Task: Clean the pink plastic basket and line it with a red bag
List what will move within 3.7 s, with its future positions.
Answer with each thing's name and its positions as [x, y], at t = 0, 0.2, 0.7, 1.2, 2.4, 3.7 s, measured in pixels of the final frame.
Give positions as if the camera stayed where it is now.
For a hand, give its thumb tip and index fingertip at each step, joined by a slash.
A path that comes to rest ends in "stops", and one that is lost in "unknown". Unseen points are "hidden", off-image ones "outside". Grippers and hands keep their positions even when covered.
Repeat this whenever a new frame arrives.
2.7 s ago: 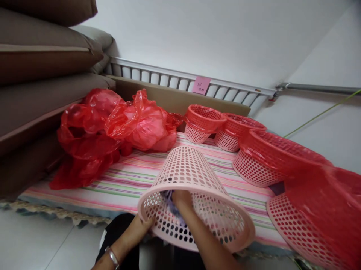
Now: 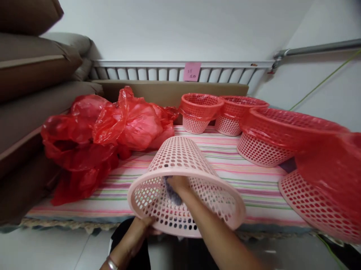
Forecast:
gray-purple cleaning cloth: hidden [156, 214] [176, 186] [160, 210] [176, 189] [178, 192]
left hand: [158, 216]/[155, 201] [164, 221]/[162, 204] [168, 219]/[168, 209] [170, 228]/[171, 215] [154, 208]/[152, 199] [166, 206]/[168, 205]

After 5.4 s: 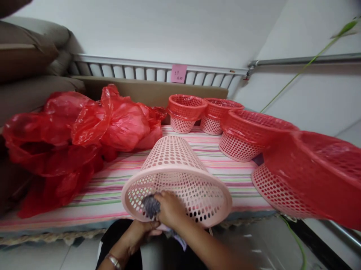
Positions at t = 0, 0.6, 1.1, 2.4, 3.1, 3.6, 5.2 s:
pink perforated plastic basket: [176, 182] [173, 180] [174, 181] [168, 173] [169, 180] [173, 181] [176, 182]
gray-purple cleaning cloth: [153, 208] [156, 175] hidden [157, 160] [146, 219] [161, 170] [164, 176]
left hand: [162, 222]/[161, 209] [159, 217]/[158, 207] [138, 198]/[138, 190] [142, 196]/[149, 195] [144, 199]/[152, 203] [149, 202]/[156, 204] [154, 203]/[160, 209]
right hand: [159, 211]/[154, 200] [159, 173]/[159, 167] [162, 161]/[162, 154] [159, 160]/[157, 154] [152, 225]/[147, 212] [159, 163]/[162, 157] [163, 168]/[163, 160]

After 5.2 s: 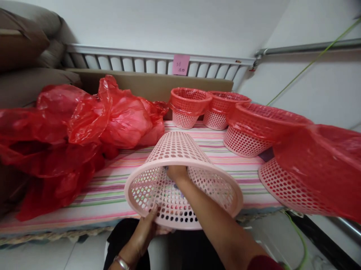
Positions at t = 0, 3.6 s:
pink perforated plastic basket: [182, 180] [180, 188]
gray-purple cleaning cloth: [169, 173] [176, 210]
left hand: [160, 203]/[165, 208] [153, 238]/[148, 221]
right hand: [168, 166]/[166, 157] [185, 223]/[176, 207]

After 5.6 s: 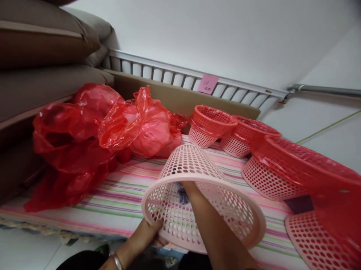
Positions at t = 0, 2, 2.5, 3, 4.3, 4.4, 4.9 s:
pink perforated plastic basket: [197, 197] [189, 200] [188, 195] [186, 196] [182, 190] [179, 193] [182, 191]
gray-purple cleaning cloth: [182, 194] [165, 201] [177, 189] [159, 224] [157, 201] [153, 224] [158, 180]
left hand: [166, 217]/[164, 220] [153, 212]/[155, 220] [153, 210]/[155, 216] [154, 213]/[155, 213] [145, 207]/[144, 217] stops
right hand: [174, 170]/[175, 165] [171, 205]/[165, 194] [171, 166]/[170, 162] [163, 236]/[157, 227] [162, 204]/[157, 198] [159, 232]/[153, 224] [161, 180]/[160, 174]

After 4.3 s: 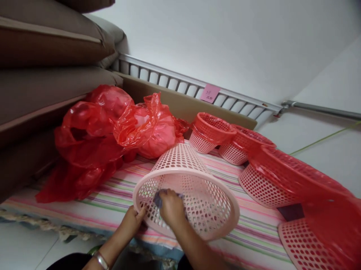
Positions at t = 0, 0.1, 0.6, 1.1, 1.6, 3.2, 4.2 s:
pink perforated plastic basket: [185, 191] [183, 192] [185, 191] [185, 187] [183, 193] [199, 210] [198, 202]
gray-purple cleaning cloth: [160, 200] [156, 221] [161, 180] [158, 199] [155, 226] [170, 209] [176, 188]
left hand: [150, 204]/[147, 215] [150, 205]/[148, 215] [151, 206]/[149, 214] [152, 206]/[150, 214] [153, 210]/[150, 216] [162, 209]/[160, 216] [164, 213]/[163, 222]
right hand: [165, 203]/[160, 198] [162, 229]/[156, 222] [164, 180]/[163, 174] [165, 176]/[163, 171] [160, 238]/[155, 231] [177, 218]/[171, 207] [177, 181]/[178, 177]

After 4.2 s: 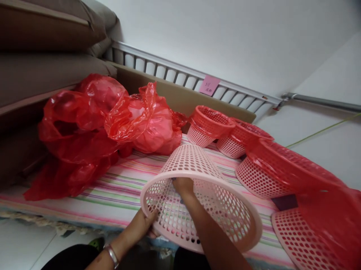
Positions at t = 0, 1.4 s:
pink perforated plastic basket: [196, 197] [188, 195]
gray-purple cleaning cloth: [174, 182] [165, 186]
left hand: [161, 208]/[160, 216] [149, 200]/[150, 207]
right hand: [175, 176]/[176, 171] [168, 189]/[166, 182]

